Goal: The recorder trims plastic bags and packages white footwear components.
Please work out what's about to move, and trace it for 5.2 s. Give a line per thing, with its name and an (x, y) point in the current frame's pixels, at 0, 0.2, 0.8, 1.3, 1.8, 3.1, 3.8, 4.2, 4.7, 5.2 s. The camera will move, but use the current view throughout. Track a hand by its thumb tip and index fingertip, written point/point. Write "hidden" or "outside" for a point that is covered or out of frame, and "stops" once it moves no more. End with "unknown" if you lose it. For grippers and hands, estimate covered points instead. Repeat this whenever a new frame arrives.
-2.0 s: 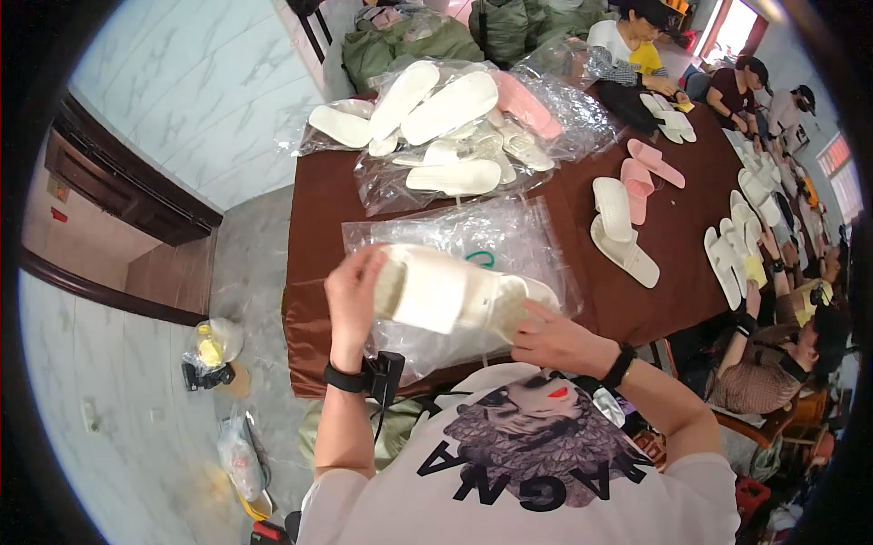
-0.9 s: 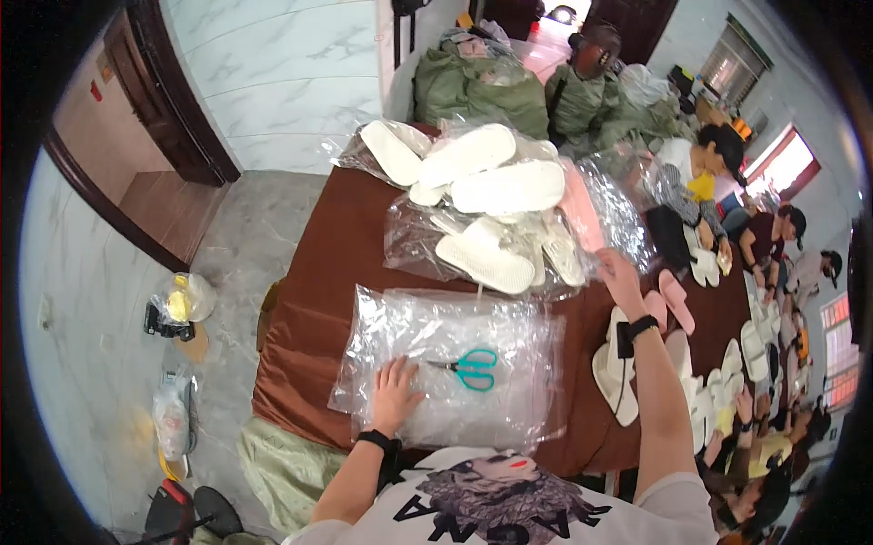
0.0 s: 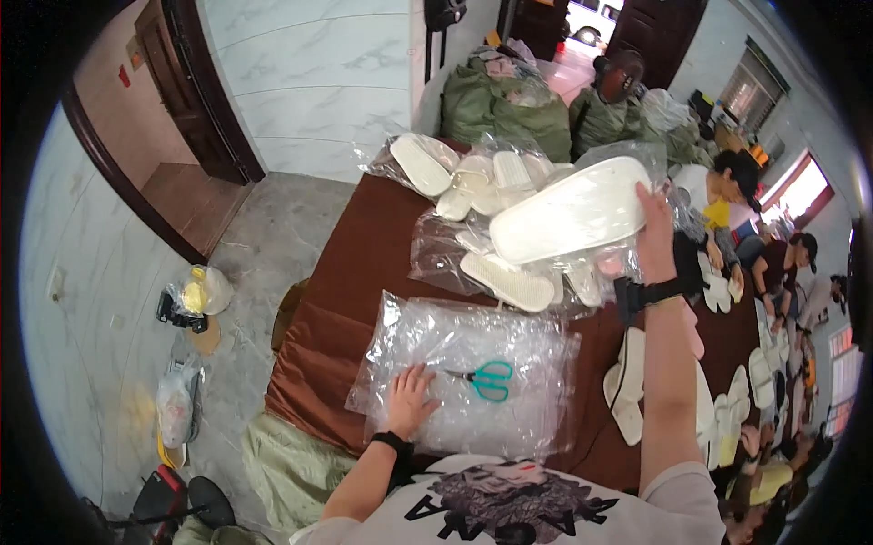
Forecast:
white slipper: (569, 210) (630, 253) (487, 376) (490, 373) (481, 378) (600, 397) (601, 394) (627, 376) (650, 389) (639, 388)
white slipper: hidden hidden (468, 416) (470, 412) (447, 420) (539, 424) (543, 431) (554, 383) (585, 401) (586, 414)
clear plastic bag: (580, 215) (634, 252) (467, 388) (470, 393) (466, 395) (515, 418) (507, 409) (477, 388) (447, 366) (308, 285)
left hand: (436, 403)/(432, 373) (433, 400)/(429, 370) (392, 375)/(394, 368) (414, 387)/(415, 375) (414, 391)/(424, 380) (494, 387)/(499, 386) (472, 379)/(481, 364) (470, 407)/(481, 404) (363, 347)/(372, 341) (231, 337)/(225, 320)
right hand: (639, 190)/(633, 186) (689, 213)/(681, 200) (551, 382)/(550, 374) (526, 386)/(518, 382) (488, 409)/(472, 399) (624, 438)/(614, 428) (614, 429)/(602, 421) (638, 413)/(626, 400) (663, 419)/(657, 411) (657, 417)/(649, 407)

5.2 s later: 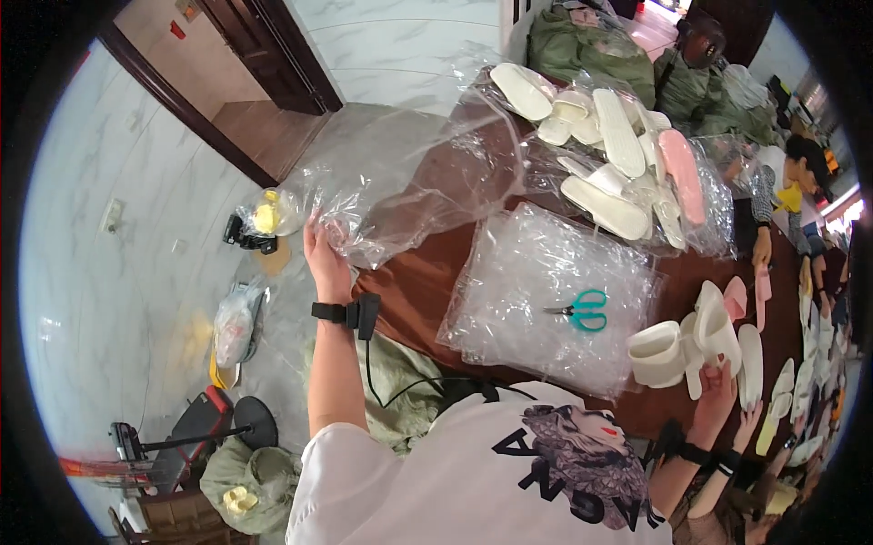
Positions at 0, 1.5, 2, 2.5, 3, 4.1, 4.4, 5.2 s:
white slipper: (716, 331) (762, 301) (560, 292) (562, 293) (577, 259) (558, 261) stops
white slipper: (660, 354) (688, 329) (521, 340) stops
clear plastic bag: (409, 184) (555, 311) (553, 306) stops
teal-handled scissors: (581, 311) (581, 311) (581, 311) (581, 311) (581, 311) (594, 350) (569, 333) (632, 342)
left hand: (324, 226)/(320, 209) (491, 284)/(499, 273) (469, 274)/(474, 266) (543, 319)/(572, 307) (530, 299)/(535, 289) (533, 307)/(533, 303) (530, 306)/(531, 304) (345, 168)/(350, 163)
right hand: (728, 363)/(721, 354) (777, 350)/(761, 335) (636, 311)/(631, 309) (623, 323)/(624, 317) (625, 315)/(623, 309) (596, 369)/(591, 354) (571, 337)/(568, 345) (633, 357)/(643, 344)

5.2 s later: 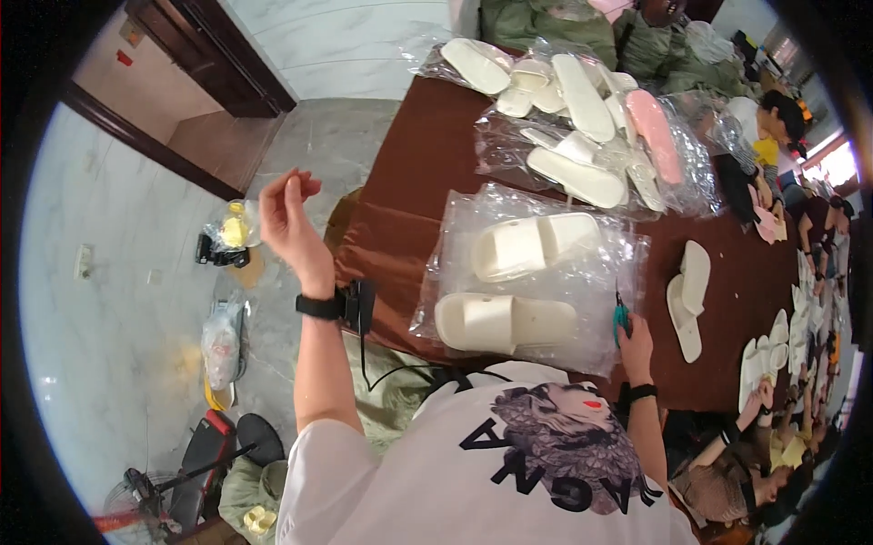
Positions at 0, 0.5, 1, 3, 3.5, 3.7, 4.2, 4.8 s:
white slipper: (535, 245) (536, 241) (556, 225) (727, 292) stops
white slipper: (505, 322) (498, 326) (506, 330) (717, 311) (726, 315) stops
clear plastic bag: (529, 283) (529, 283) (529, 283) (427, 265) (401, 255) (479, 240) (554, 287) (538, 284)
teal-handled scissors: (621, 315) (615, 322) (615, 322) (615, 322) (603, 317) (605, 313) (664, 326) (665, 336)
left hand: (292, 181)/(297, 174) (487, 251)/(488, 250) (521, 233)/(516, 238) (435, 284)/(424, 260) (405, 282)/(403, 260) (494, 281)/(497, 259) (479, 274)/(468, 256) (441, 271)/(437, 263)
right hand: (623, 329)/(632, 315) (513, 331)/(514, 328) (522, 343)/(523, 344) (722, 307)/(728, 289) (605, 324)/(608, 308) (610, 328)/(614, 309) (660, 332)/(667, 321) (627, 321)/(635, 309)

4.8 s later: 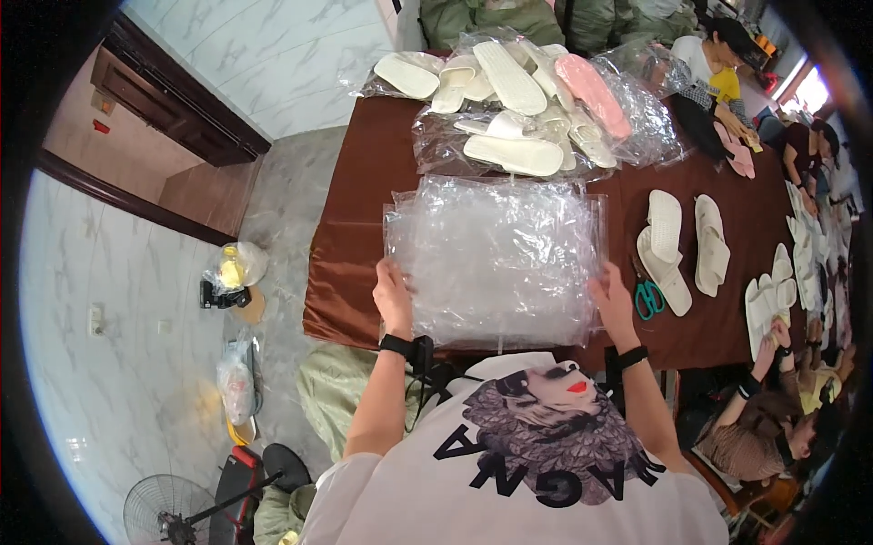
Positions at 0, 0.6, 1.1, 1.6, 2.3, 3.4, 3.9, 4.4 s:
pair of white textured slippers: (511, 146) (511, 146) (511, 145) (524, 126) (522, 253) (533, 252) (581, 255) (718, 258)
clear plastic bag: (484, 144) (484, 144) (488, 144) (508, 131) (509, 242) (504, 264) (499, 271) (493, 269)
left hand: (397, 265)/(394, 259) (464, 302)/(451, 258) (487, 300)/(484, 256) unknown
right hand: (594, 282)/(601, 269) (534, 314)/(529, 269) (558, 174)/(549, 149) (569, 92)/(567, 93) (535, 177)/(530, 168) (603, 275)/(610, 266) (677, 270)/(677, 268) (762, 309)/(765, 309)

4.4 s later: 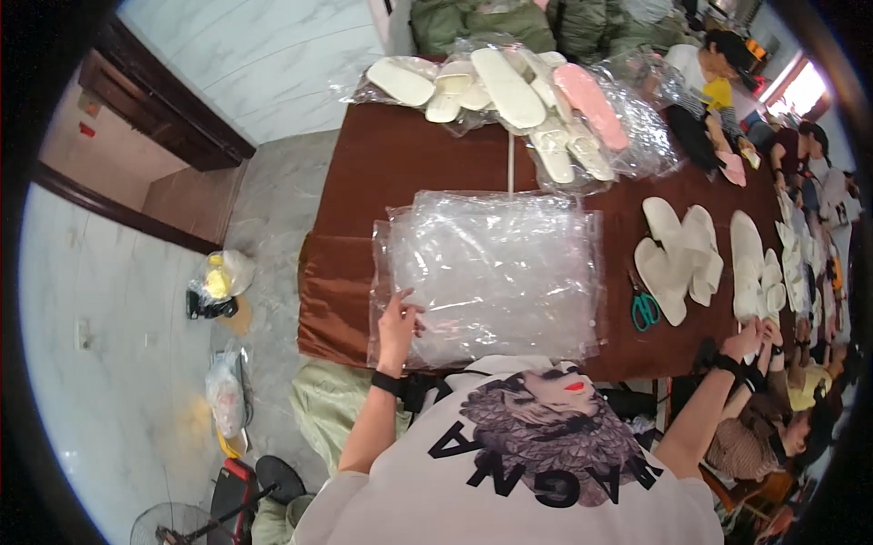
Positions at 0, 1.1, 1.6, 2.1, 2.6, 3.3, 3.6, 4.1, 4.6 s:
pair of white textured slippers: (709, 266) (684, 276) stops
clear plastic bag: (488, 283) (503, 272) (503, 273) (503, 273) (503, 273) (503, 273) (503, 273) (503, 273) hidden
pair of pink slippers: (589, 106) (589, 106) (589, 106) (589, 106) (589, 102) (655, 181) (621, 223) (552, 274) (485, 223)
clear plastic bag: (614, 119) (614, 119) (614, 119) (614, 119) (613, 112) (671, 144) (649, 198) (592, 242) (517, 261)
left hand: (413, 307)/(412, 291) (419, 294)/(410, 282) (452, 297)/(442, 255) (453, 299)/(441, 258) (460, 303)/(446, 263) (454, 284)/(443, 251) (465, 292)/(442, 238) (436, 254)/(424, 246) (402, 290)/(406, 285)
right hand: (753, 314)/(755, 313) (608, 284)/(621, 264) (497, 299)/(487, 258) (602, 236)/(609, 233) (599, 145)/(611, 123) (720, 80)/(712, 78) (696, 155)/(680, 147) (684, 189)/(669, 181) (611, 330)/(607, 320)

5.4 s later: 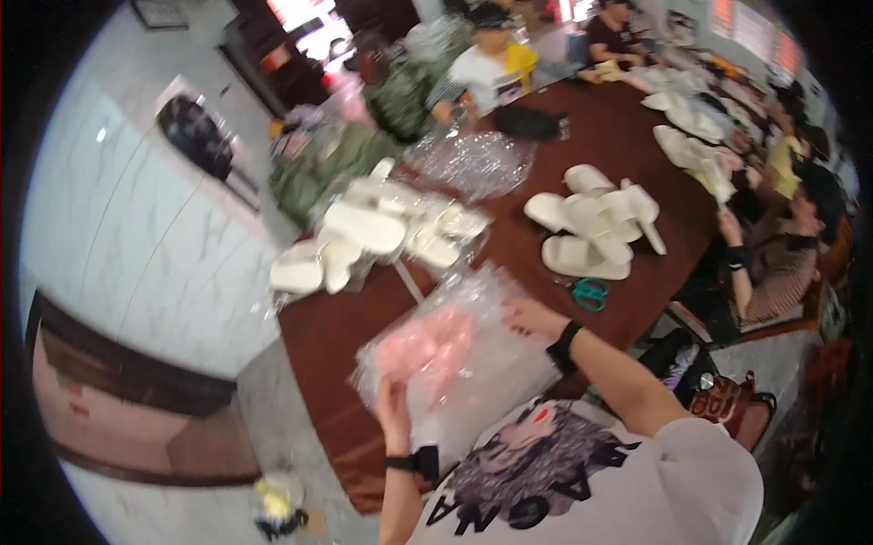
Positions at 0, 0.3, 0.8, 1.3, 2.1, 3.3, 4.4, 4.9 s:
pair of pink slippers: (428, 347) (449, 371) (453, 377) (456, 379) (501, 283) (604, 183) (610, 158) (610, 158)
clear plastic bag: (450, 354) (443, 367) (445, 370) (444, 369) (447, 379) (466, 365) stops
left hand: (400, 388)/(400, 380) (426, 421)/(427, 414) (419, 407)/(415, 401) (433, 406)/(421, 397) (400, 422)/(378, 405) (447, 429)/(426, 407) (392, 262)/(393, 268) (345, 237)/(352, 232)
right hand: (504, 323)/(505, 321) (508, 324)/(501, 326) (477, 364)/(467, 359) (474, 383)/(461, 371) (522, 307)/(516, 283) (592, 169)/(591, 152) (515, 355)/(503, 335) (511, 355)/(499, 334)

